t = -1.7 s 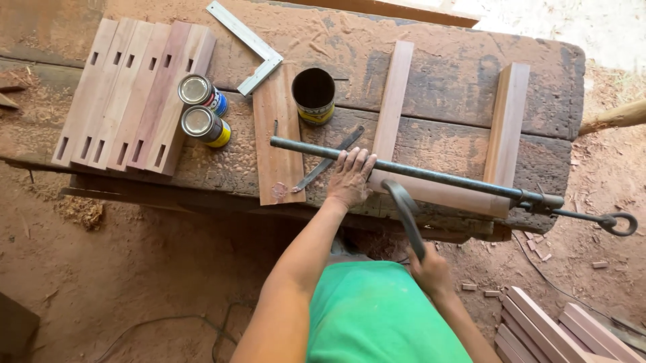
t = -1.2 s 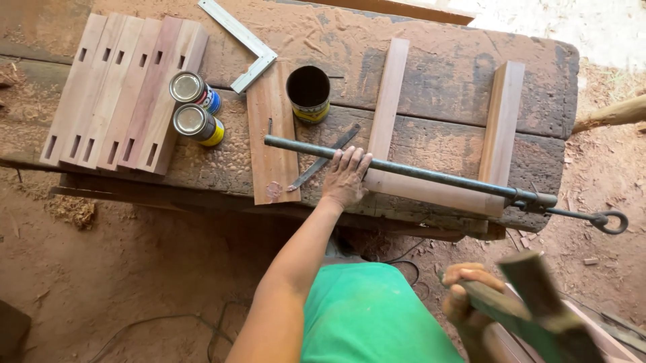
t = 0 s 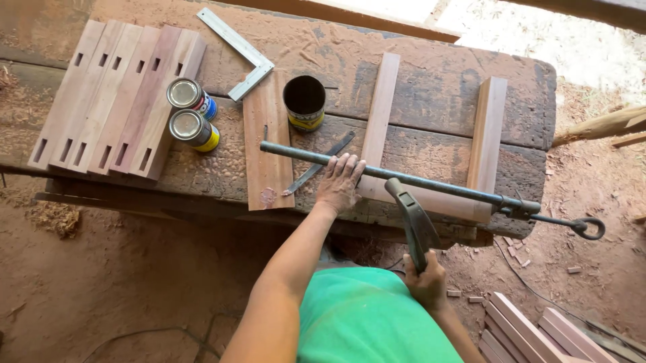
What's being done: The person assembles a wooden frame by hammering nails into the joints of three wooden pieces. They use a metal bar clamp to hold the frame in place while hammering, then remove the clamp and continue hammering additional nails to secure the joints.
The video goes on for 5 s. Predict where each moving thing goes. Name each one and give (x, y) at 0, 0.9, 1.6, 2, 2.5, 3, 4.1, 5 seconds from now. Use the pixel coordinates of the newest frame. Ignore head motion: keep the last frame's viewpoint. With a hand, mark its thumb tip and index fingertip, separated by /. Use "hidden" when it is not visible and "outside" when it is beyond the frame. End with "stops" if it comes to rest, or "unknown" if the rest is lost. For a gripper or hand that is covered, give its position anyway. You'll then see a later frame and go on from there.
claw hammer: (415, 234) (395, 220) (427, 238) (424, 237) (427, 243) (425, 252) (424, 254) (439, 254)
left hand: (359, 195)/(361, 159) (358, 193)/(360, 157) (318, 148)/(317, 127) (306, 103)/(306, 104) (315, 104)/(311, 107) (311, 105)/(304, 107) (312, 109)/(306, 111) (414, 184)/(421, 183)
right hand: (408, 257)/(414, 264) (399, 250)/(406, 260) (418, 265)/(419, 277) (410, 261)/(412, 272) (412, 259)/(409, 274) (413, 263)/(412, 276) (413, 266)/(411, 276) (435, 289)/(437, 284)

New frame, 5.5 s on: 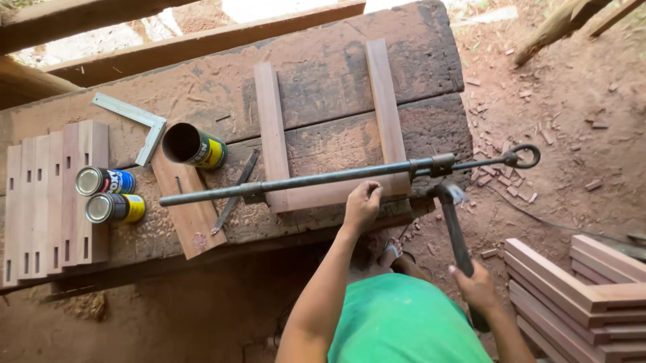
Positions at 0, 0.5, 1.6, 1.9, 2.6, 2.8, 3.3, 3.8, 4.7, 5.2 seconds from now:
claw hammer: (456, 240) (456, 244) (457, 240) (456, 240) (456, 241) (456, 240) (458, 217) (437, 216) (555, 224) (434, 212)
left hand: (378, 191)/(378, 187) (384, 186)/(385, 182) (385, 184)/(385, 178) (385, 183)/(385, 178) (385, 184)/(385, 179) (386, 184)/(386, 179) (389, 187)/(390, 182) (389, 187)/(390, 183) (352, 202)/(338, 168) (351, 202)/(337, 168)
right hand: (453, 269)/(453, 269) (453, 269)/(456, 271) (456, 267)/(457, 269) (454, 267)/(456, 266) (454, 269)/(454, 265) (454, 269)/(458, 259) (461, 263)/(461, 263) (448, 258)/(450, 252) (486, 277)/(491, 281) (436, 255)/(436, 250)

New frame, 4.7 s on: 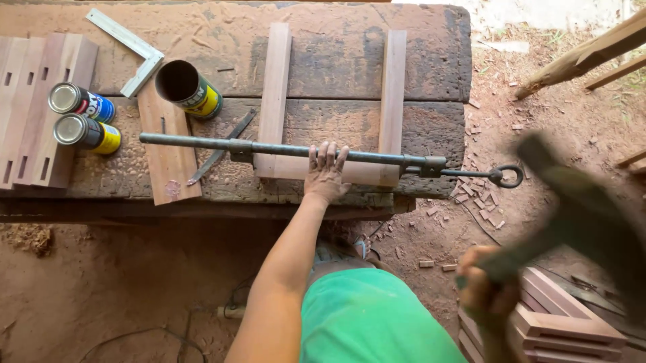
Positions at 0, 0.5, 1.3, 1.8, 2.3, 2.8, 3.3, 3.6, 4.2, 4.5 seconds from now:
claw hammer: (550, 232) (428, 208) (555, 285) (457, 213) (410, 222) (463, 229) (420, 229) (418, 231) (322, 76) (321, 85)
left hand: (347, 184)/(343, 146) (347, 183)/(342, 146) (349, 183)/(342, 145) (349, 183)/(343, 145) (348, 184)/(343, 146) (349, 184)/(342, 146) (348, 182)/(341, 144) (347, 181)/(339, 145) (279, 194)/(279, 177) (264, 185)/(264, 172)
right hand: (470, 271)/(474, 275) (419, 249)/(420, 245) (479, 276)/(475, 272) (437, 253)/(437, 249) (409, 254)/(411, 261) (430, 254)/(428, 257) (417, 265)/(422, 276) (411, 269)/(412, 278) (332, 133)/(336, 109) (326, 154)/(329, 143)

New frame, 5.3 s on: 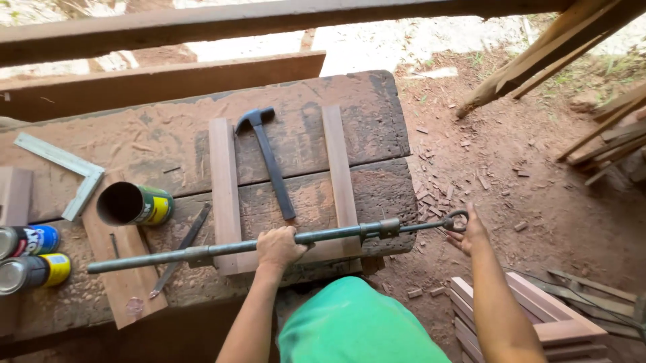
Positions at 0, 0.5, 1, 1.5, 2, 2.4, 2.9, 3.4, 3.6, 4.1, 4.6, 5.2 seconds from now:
metal bar clamp: (293, 239) (312, 236) (315, 236) (318, 233) (322, 244) (319, 245) (312, 247) (304, 226) (322, 178) (378, 79) (371, 84) (372, 98)
left hand: (303, 246)/(293, 238) (294, 235)/(271, 236) (258, 226)/(275, 233) (261, 230)/(274, 239) (262, 245)/(275, 250) (255, 245)/(276, 251) (254, 243)/(279, 248) (261, 205)/(284, 220) (289, 152)/(296, 160) unknown
right hand: (472, 206)/(467, 217) (466, 202)/(466, 213) (464, 211)/(465, 208) (475, 204)/(480, 205) (474, 200)/(483, 212) (462, 203)/(459, 221) (457, 200)/(470, 207) (376, 239)/(376, 235) (376, 224)/(375, 220) (376, 114)/(382, 121) (365, 125)/(383, 110) (374, 142)/(382, 136)

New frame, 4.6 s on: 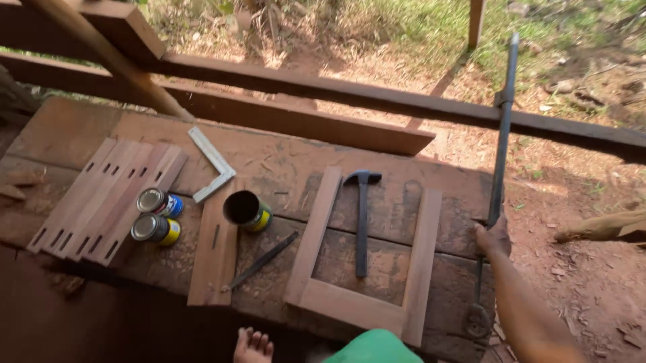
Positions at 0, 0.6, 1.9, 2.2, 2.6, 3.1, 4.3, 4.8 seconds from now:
claw hammer: (362, 222) (362, 222) (416, 337) outside (357, 345) (333, 325) (330, 330) (338, 341)
metal bar clamp: (498, 187) (483, 201) (462, 210) stops
small metal nail punch: (215, 236) (215, 236) (222, 223) (211, 223) (255, 275) (263, 296) (265, 266) (297, 264)
left hand: (241, 334)/(253, 334) (240, 322)/(248, 321) (212, 226)/(213, 226) (203, 226)/(205, 226) (244, 278)/(250, 272) (258, 297)/(262, 293) (254, 270)/(259, 265) (288, 267)/(292, 263)
right hand: (475, 222)/(500, 214) (480, 243)/(491, 241) outside outside outside (302, 362)/outside (295, 362)/outside outside

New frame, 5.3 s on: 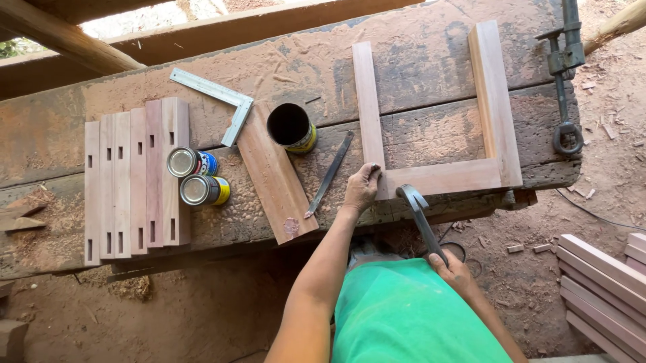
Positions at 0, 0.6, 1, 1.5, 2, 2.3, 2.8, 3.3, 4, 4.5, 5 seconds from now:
claw hammer: (424, 227) (424, 229) (426, 223) (506, 282) (447, 225) (454, 247) (453, 253) (452, 253) (513, 284) (466, 232) (501, 276)
small metal nail punch: (372, 171) (373, 174) (377, 178) (379, 180) (359, 168) (367, 180) (373, 186) (373, 189) (381, 190) (340, 173) (373, 171)
left hand: (378, 174)/(378, 170) (378, 174)/(379, 170) (379, 179)/(382, 171) (378, 182)/(381, 173) (366, 171)/(368, 168) (372, 182)/(373, 174) (377, 189)/(376, 184) (376, 189)/(377, 184) (377, 195)/(381, 186) (345, 175)/(347, 173) (382, 172)/(382, 162)
right hand: (433, 256)/(430, 265) (433, 258)/(429, 265) (436, 253)/(433, 245) (456, 276)/(454, 262) (448, 254)/(448, 248) (459, 278)/(461, 267) (456, 287)/(458, 276) (455, 288)/(457, 275) (460, 285)/(462, 275) (462, 269)/(458, 269) (483, 306)/(474, 314)

